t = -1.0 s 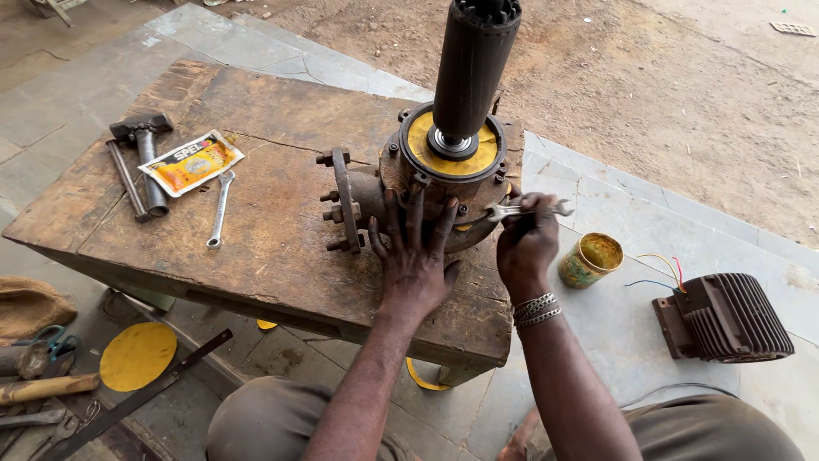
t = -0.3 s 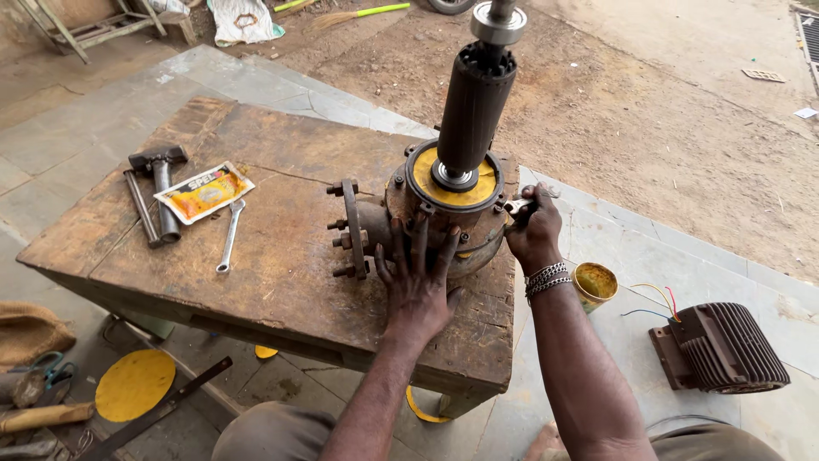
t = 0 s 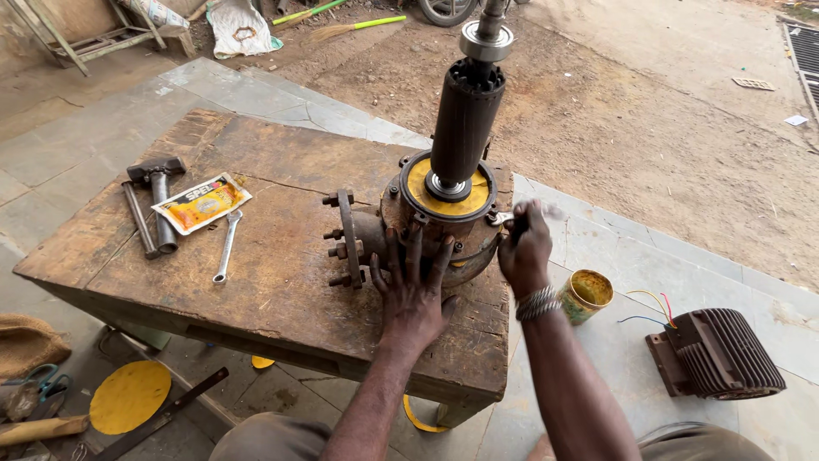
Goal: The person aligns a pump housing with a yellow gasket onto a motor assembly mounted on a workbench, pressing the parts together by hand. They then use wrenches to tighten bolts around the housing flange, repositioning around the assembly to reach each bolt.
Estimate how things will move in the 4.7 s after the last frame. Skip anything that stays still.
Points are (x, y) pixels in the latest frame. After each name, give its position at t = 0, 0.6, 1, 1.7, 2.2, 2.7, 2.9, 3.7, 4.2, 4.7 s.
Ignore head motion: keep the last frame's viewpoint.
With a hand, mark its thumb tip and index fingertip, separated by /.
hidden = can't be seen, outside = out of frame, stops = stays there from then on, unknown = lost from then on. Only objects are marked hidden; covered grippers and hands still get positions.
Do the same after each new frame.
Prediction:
silver open-end wrench: (522, 215) (517, 204) (545, 228) (534, 212) (547, 243) (517, 245) (546, 229) (522, 223) (522, 216) (525, 212)
right hand: (537, 203)/(523, 209) (537, 179)/(526, 187) (567, 225)/(548, 227) (555, 202)/(546, 209) (578, 251)/(556, 245) (540, 250)/(520, 244) (580, 231)/(550, 230) (547, 217)/(531, 219) (546, 210)/(527, 214) (545, 193)/(527, 204)

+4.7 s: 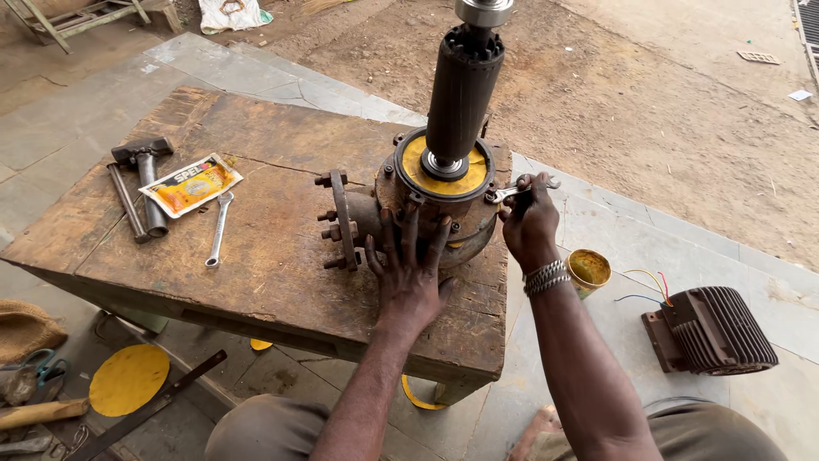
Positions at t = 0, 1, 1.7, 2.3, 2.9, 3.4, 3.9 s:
silver open-end wrench: (523, 190) (544, 209) (523, 187) (525, 184) (530, 186) (517, 180) (536, 197)
right hand: (545, 170)/(526, 182) (569, 208)/(544, 209) (553, 165)/(528, 178) (559, 157)/(538, 170) (558, 165)/(539, 176) (534, 152)/(522, 166) (568, 186)/(545, 192)

